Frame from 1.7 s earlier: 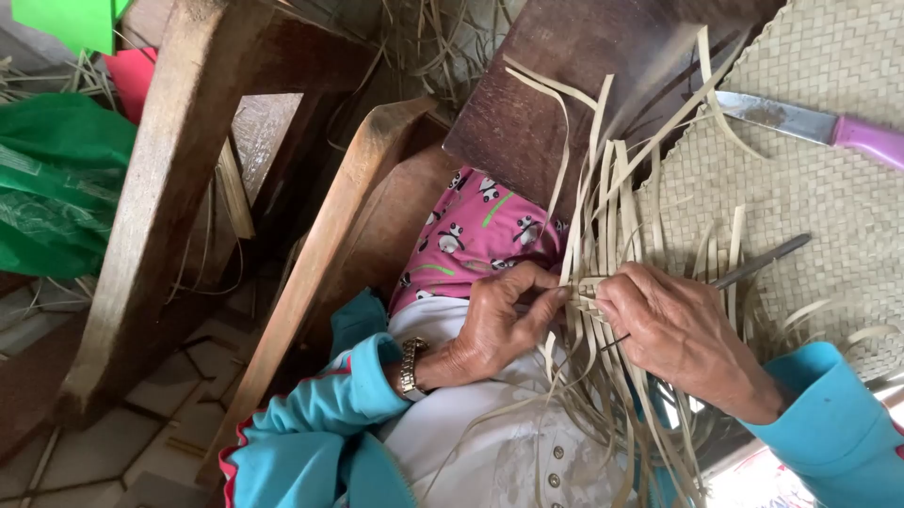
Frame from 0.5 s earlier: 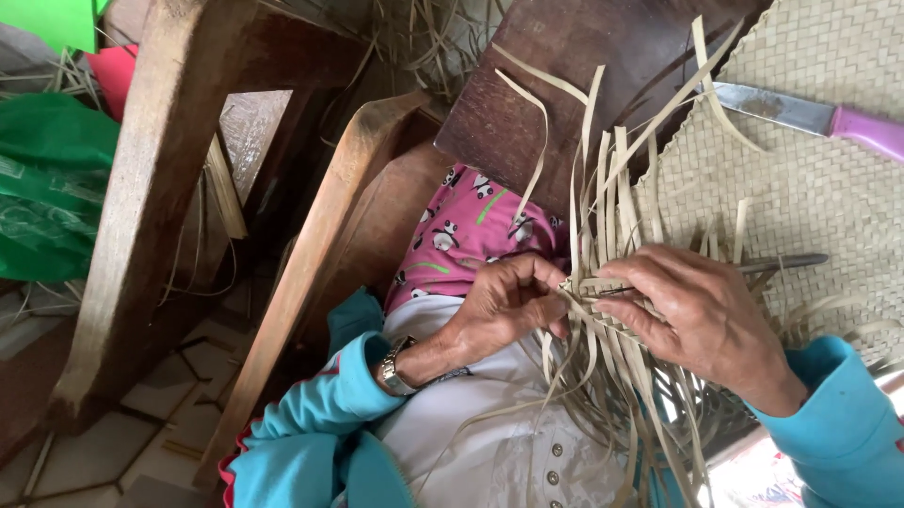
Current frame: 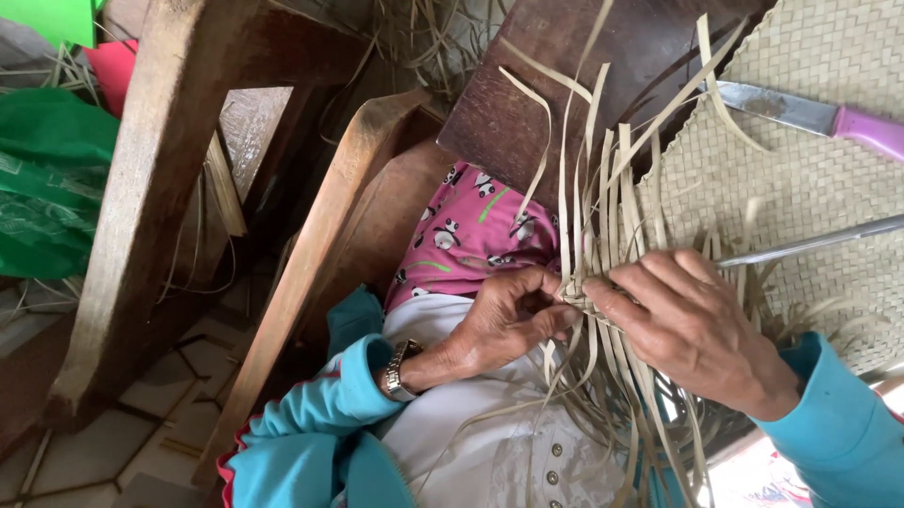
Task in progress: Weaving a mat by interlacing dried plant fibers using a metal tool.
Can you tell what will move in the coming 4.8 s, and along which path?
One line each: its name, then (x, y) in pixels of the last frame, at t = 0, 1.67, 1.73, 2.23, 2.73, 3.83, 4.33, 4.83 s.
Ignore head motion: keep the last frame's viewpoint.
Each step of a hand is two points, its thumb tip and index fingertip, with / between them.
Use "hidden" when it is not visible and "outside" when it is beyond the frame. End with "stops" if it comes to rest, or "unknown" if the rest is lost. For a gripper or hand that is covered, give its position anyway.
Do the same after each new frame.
metal weaving tool with white wrapping: (742, 260) (733, 247) (721, 252) (719, 284) (693, 257) (748, 239) (747, 231) (743, 238)
left hand: (577, 316)/(564, 314) (563, 301)/(560, 312) (562, 298)/(559, 310) stops
right hand: (618, 295)/(594, 279) (579, 295)/(609, 314) (578, 300)/(607, 322) (665, 311)/(626, 296) (701, 259)/(677, 244) (661, 263)/(629, 260) (649, 275)/(618, 269) (641, 282)/(617, 278)

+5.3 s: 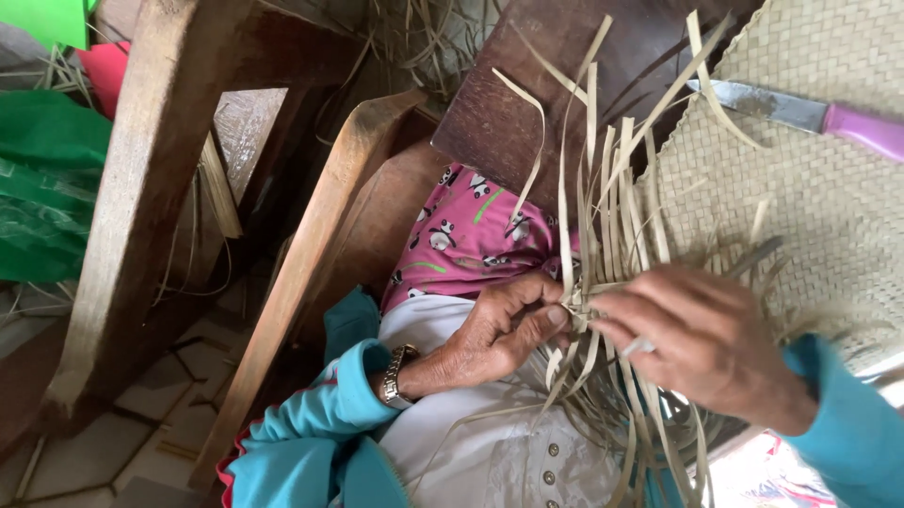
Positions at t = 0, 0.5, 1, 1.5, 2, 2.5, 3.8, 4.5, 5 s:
metal weaving tool with white wrapping: (699, 301) (694, 337) (706, 345) (735, 327) (707, 301) (711, 299) (713, 303) (699, 316) (690, 307)
woven straw mat with loose fiber strips: (777, 183) (825, 179) (877, 158) (903, 166) (896, 166) (889, 170) (898, 170) (815, 196) (794, 196)
left hand: (559, 314)/(566, 318) (589, 320)/(595, 315) (625, 317)/(662, 283) (658, 288)/(690, 275) (621, 287)/(660, 275) (630, 297)/(657, 274) (656, 283)/(668, 285) (581, 305)/(578, 291) (578, 294)/(572, 319)
right hand: (600, 318)/(608, 305) (619, 319)/(615, 323) (669, 314)/(664, 322) (712, 308)/(697, 307) (679, 305)/(682, 303) (673, 305)/(683, 309) (695, 314)/(688, 311) (640, 304)/(633, 288) (635, 299)/(635, 296)

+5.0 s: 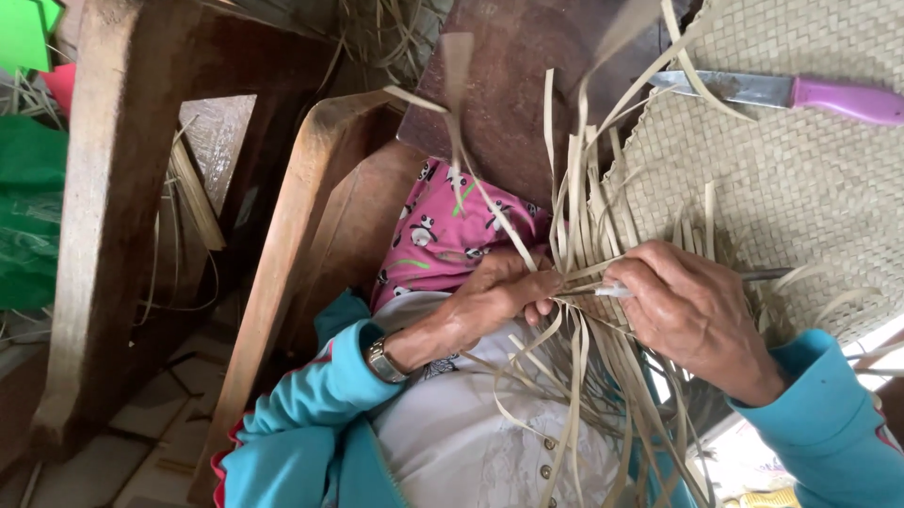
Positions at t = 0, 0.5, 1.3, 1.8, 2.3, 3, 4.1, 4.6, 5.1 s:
metal weaving tool with white wrapping: (671, 284) (684, 287) (651, 315) (569, 258) (590, 245) (650, 330) (683, 301) outside outside
woven straw mat with loose fiber strips: (763, 162) (760, 165) (771, 163) (767, 167) (767, 161) (770, 162) (778, 156) outside outside
left hand: (559, 280)/(555, 306) (561, 286)/(549, 309) (542, 295)/(537, 318) (551, 300)/(548, 311) (548, 296)/(541, 307) (551, 303)/(549, 303) (557, 293)/(571, 257) (706, 271)/(700, 267) (725, 263)/(815, 260)
right hand: (617, 281)/(616, 277) (648, 275)/(629, 287) (622, 320)/(605, 302) (527, 269)/(527, 267) (529, 250)/(542, 269) (601, 326)/(589, 312) (619, 284)/(622, 280) (823, 253)/(802, 268) outside

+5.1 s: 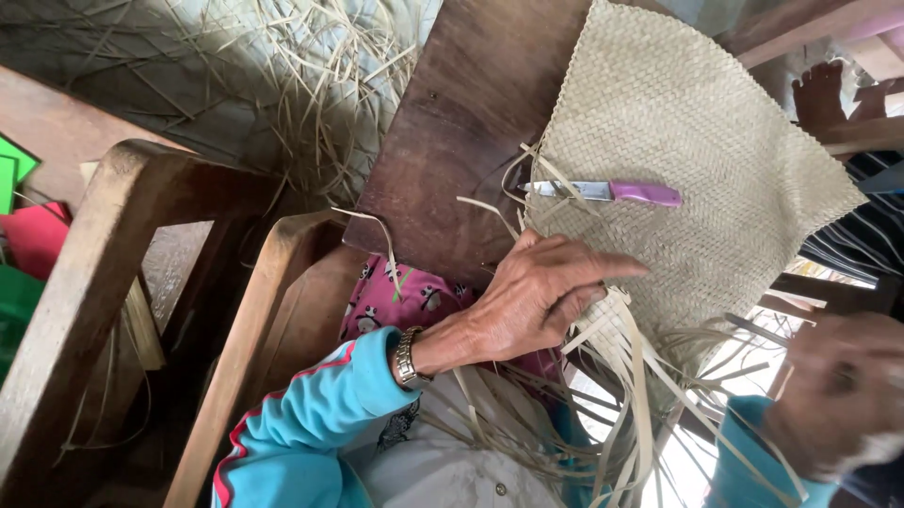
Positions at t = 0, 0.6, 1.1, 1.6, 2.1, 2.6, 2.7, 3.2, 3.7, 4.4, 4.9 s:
metal weaving tool with white wrapping: (812, 360) (825, 413) (812, 418) (797, 425) (688, 403) (684, 393) (685, 394) (685, 388) (657, 396) (687, 381) (615, 334)
woven straw mat with loose fiber strips: (671, 190) (676, 193) (684, 201) (686, 191) (686, 191) (683, 196) (681, 194) (677, 193) (672, 196) (692, 183) (687, 197)
left hand: (591, 287)/(636, 272) (598, 287)/(612, 280) (621, 299)/(618, 289) (614, 287)/(619, 292) (603, 310)/(621, 307) (599, 303)/(601, 303) (600, 302)/(600, 302) (603, 298)/(599, 301) (600, 288)/(591, 293) (602, 295)/(601, 296) (597, 295)/(595, 281)
right hand: (838, 329)/(845, 363) (788, 367)/(775, 369) (765, 388)/(760, 386) (746, 369)/(745, 364) (671, 388)/(630, 362) (695, 398)/(617, 360) (701, 400)/(615, 358) (694, 407)/(611, 355) (653, 424)/(604, 356) (640, 366)/(646, 334) (592, 335)/(589, 312)

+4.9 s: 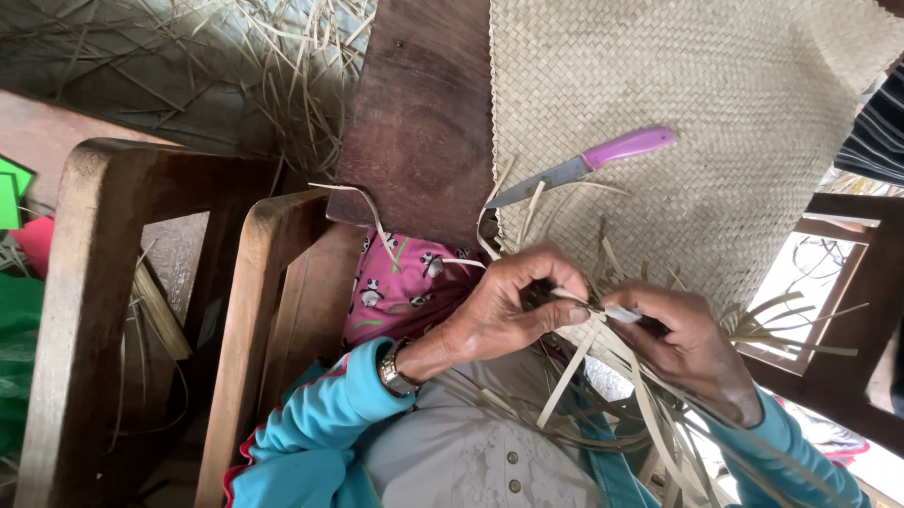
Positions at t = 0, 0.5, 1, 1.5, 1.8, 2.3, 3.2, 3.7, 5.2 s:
metal weaving tool with white wrapping: (636, 319) (633, 318) (625, 315) (622, 339) (611, 369) (585, 361) (588, 439) (616, 392) (617, 402)
woven straw mat with loose fiber strips: (657, 155) (661, 158) (658, 164) (661, 179) (656, 195) (652, 211) (634, 223) (633, 225) (625, 229)
left hand: (587, 311)/(580, 297) (586, 314)/(585, 302) (575, 324)/(577, 310) (565, 339)/(572, 329) (544, 349)/(551, 336) (536, 359)/(543, 348) (542, 369)/(518, 386) (531, 367)/(536, 384) (534, 372)/(537, 391)
right hand: (613, 326)/(601, 304) (613, 324)/(596, 296) (612, 321)/(607, 313) (601, 349)/(600, 334) (593, 375)/(584, 359) (574, 370)/(573, 361) (575, 427)/(556, 411) (615, 386)/(598, 368) (626, 405)/(599, 381)

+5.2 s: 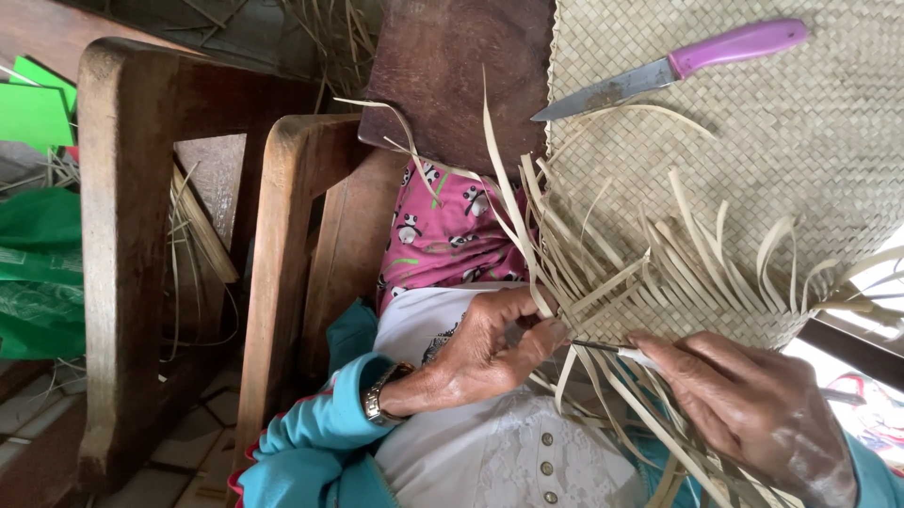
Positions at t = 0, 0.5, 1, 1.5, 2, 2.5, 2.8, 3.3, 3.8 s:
metal weaving tool with white wrapping: (657, 364) (658, 368) (656, 370) (652, 370) (643, 378) (641, 381) (643, 378) (635, 377) (635, 384)
woven straw mat with loose fiber strips: (713, 155) (714, 160) (712, 163) (716, 168) (713, 164) (712, 169) stops
left hand: (563, 321)/(564, 342) (564, 324)/(557, 347) (564, 327)/(546, 352) (569, 327)/(551, 354) (572, 334)/(573, 351) (568, 335)/(557, 358) (571, 336)/(594, 334) (568, 336)/(548, 365) (568, 338)/(551, 378)
right hand: (667, 369)/(640, 339) (673, 375)/(643, 343) (674, 378)/(638, 342) (663, 377)/(636, 339) (668, 393)/(628, 349) (672, 385)/(625, 353) (673, 381)/(622, 353) (649, 376)/(628, 358) (628, 380)/(626, 370)

